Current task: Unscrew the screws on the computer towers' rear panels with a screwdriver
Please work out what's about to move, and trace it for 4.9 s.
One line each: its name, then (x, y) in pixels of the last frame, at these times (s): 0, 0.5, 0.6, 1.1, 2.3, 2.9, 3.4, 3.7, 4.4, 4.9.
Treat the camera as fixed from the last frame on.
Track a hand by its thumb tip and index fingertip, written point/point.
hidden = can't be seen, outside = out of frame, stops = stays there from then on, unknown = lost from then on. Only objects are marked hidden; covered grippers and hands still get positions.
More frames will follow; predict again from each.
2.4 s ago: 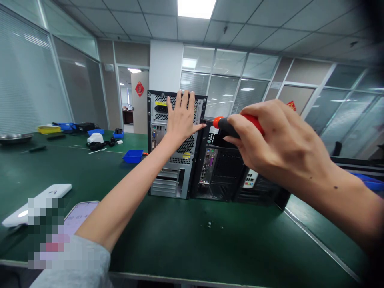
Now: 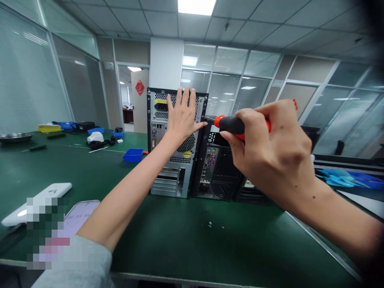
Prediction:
orange and black screwdriver: (224, 122) (222, 124) (221, 124) (222, 124) (223, 123) (224, 121) (222, 122) (219, 122) (216, 124) (219, 122)
right hand: (227, 135)/(231, 116) (224, 135)/(231, 117) (225, 135)/(229, 114) (225, 134)/(230, 113) (227, 127)/(238, 115) (231, 120)/(243, 112) (226, 119)/(242, 108) (222, 120)/(239, 109) (230, 142)/(231, 121) (246, 135)/(221, 117)

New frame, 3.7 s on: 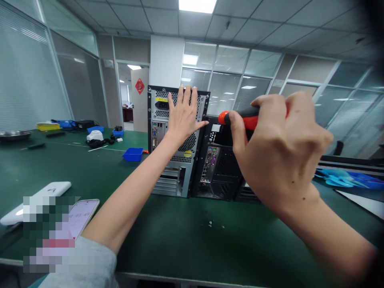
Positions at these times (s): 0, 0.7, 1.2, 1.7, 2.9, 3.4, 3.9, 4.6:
orange and black screwdriver: (226, 118) (223, 121) (225, 118) (228, 118) (232, 117) (237, 119) (238, 124) (238, 123)
right hand: (230, 116)/(248, 105) (237, 140)/(239, 117) (255, 133)/(228, 114) (265, 124)/(235, 115) (253, 126)/(248, 112) (253, 135)/(251, 119) (250, 137)/(263, 134) (244, 131)/(262, 136)

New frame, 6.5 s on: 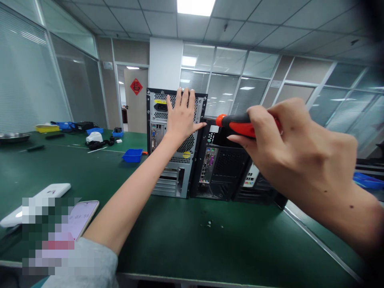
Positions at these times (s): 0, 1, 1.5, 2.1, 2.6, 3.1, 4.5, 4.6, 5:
right hand: (240, 138)/(246, 109) (230, 132)/(253, 113) (226, 135)/(235, 107) (250, 140)/(235, 117) (259, 138)/(234, 120) (257, 129)/(235, 116) (242, 126)/(245, 115) (242, 127)/(246, 114) (242, 124)/(250, 115)

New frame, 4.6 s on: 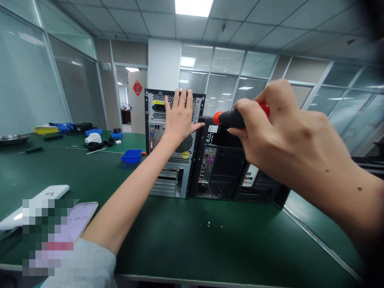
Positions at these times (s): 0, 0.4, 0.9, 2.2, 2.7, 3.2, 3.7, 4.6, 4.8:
orange and black screwdriver: (222, 118) (223, 119) (224, 118) (221, 117) (223, 117) (226, 118) (230, 123) (267, 141) (253, 172)
left hand: (206, 125)/(195, 86) (206, 124)/(195, 86) (205, 123)/(195, 89) (205, 122)/(194, 89) (203, 122)/(193, 90) (204, 122)/(194, 89) (205, 123)/(195, 89) (200, 139)/(196, 111) (172, 158)/(161, 142)
right hand: (234, 127)/(239, 115) (235, 125)/(243, 116) (233, 124)/(246, 116) (230, 116)/(246, 106) (231, 114)/(243, 115) (230, 118)/(249, 114) (235, 128)/(248, 118) (274, 159)/(283, 157) (263, 187)/(262, 182)

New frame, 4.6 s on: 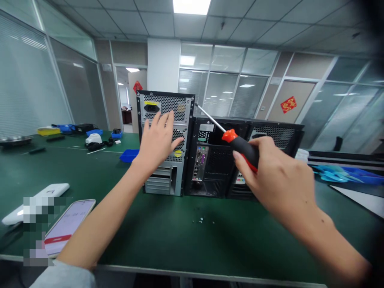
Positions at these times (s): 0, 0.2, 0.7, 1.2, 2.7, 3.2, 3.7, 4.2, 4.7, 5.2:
orange and black screwdriver: (232, 138) (225, 167) (204, 211) (202, 207) (190, 168) (195, 168) (205, 195) (201, 202) stops
small silver screw: hidden hidden hidden hidden hidden (166, 177) (161, 176) (162, 179) (162, 180) (165, 185)
left hand: (180, 137)/(175, 112) (154, 156)/(146, 141) (98, 201)/(87, 192) (133, 195)/(128, 181) (177, 187)/(178, 186) (168, 178)/(164, 177) (162, 177)/(158, 177) (163, 180)/(159, 179) (163, 181)/(160, 180) (163, 184)/(163, 183)
right hand: (235, 154)/(246, 153) (231, 181)/(233, 176) (212, 223)/(213, 217) (209, 221)/(211, 216) (176, 185)/(184, 183) (195, 176)/(197, 180) (212, 205)/(212, 194) (209, 211)/(209, 201) (207, 214)/(207, 203) (209, 215)/(209, 204)

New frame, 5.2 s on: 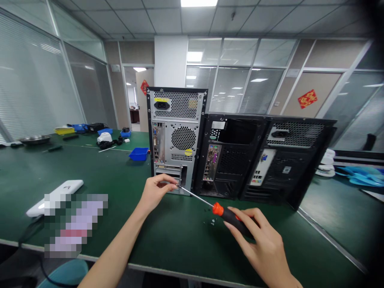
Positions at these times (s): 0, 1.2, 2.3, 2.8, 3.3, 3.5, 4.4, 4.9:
orange and black screwdriver: (220, 210) (223, 212) (203, 224) (199, 223) (202, 223) (200, 222) (193, 221) (195, 222)
small silver screw: (179, 186) (208, 176) (192, 194) stops
left hand: (177, 185)/(176, 184) (182, 189)/(184, 182) (188, 202)/(185, 185) (188, 202)/(186, 185) (188, 202)/(187, 185) (186, 201)/(187, 185) stops
right hand: (230, 222)/(229, 209) (222, 220)/(230, 231) (205, 223)/(204, 236) (202, 225)/(194, 233) (204, 229)/(204, 240) (199, 228)/(201, 237) (196, 230)/(188, 228) (199, 232)/(188, 226)

